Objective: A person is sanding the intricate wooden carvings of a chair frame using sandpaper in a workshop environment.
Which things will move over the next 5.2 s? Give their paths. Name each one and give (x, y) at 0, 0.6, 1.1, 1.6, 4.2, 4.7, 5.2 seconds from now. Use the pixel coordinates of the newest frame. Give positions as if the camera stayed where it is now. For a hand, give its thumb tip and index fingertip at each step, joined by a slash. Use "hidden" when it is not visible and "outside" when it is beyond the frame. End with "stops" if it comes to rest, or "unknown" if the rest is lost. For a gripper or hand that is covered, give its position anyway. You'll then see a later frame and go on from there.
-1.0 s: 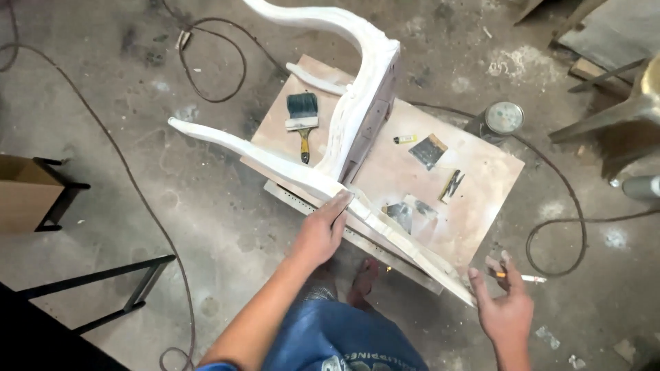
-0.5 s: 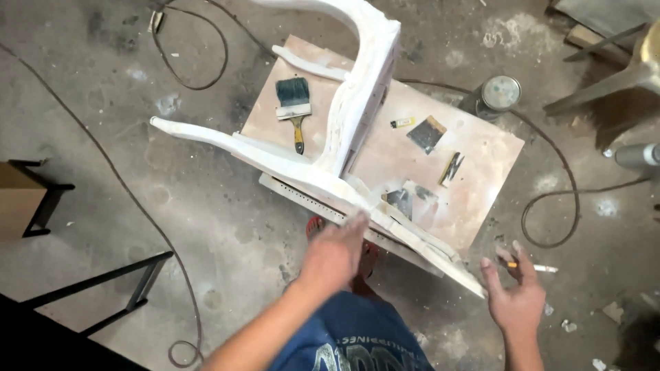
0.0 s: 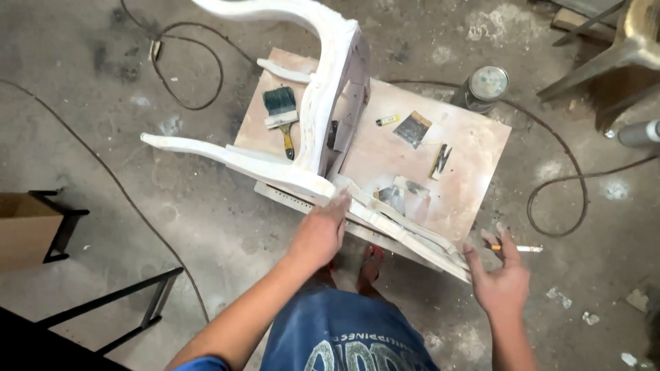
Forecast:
folded sandpaper piece: hidden hidden (329, 249) (270, 261) hidden (227, 133) (227, 133)
cigarette: (518, 248) (520, 246) (525, 250) (433, 324) hidden hidden hidden
wide paintbrush with yellow handle: (283, 118) (283, 118) (283, 118) (283, 118) (267, 105) (257, 150) (244, 197)
left hand: (339, 217)/(349, 195) (320, 205)/(327, 174) (320, 270)/(323, 249) (274, 273)/(270, 267) unknown
right hand: (470, 247)/(501, 225) (470, 247)/(501, 223) (478, 249)/(505, 228) (412, 333)/(417, 306) (268, 131)/(278, 126) (252, 149)/(261, 148) (241, 192)/(262, 171)

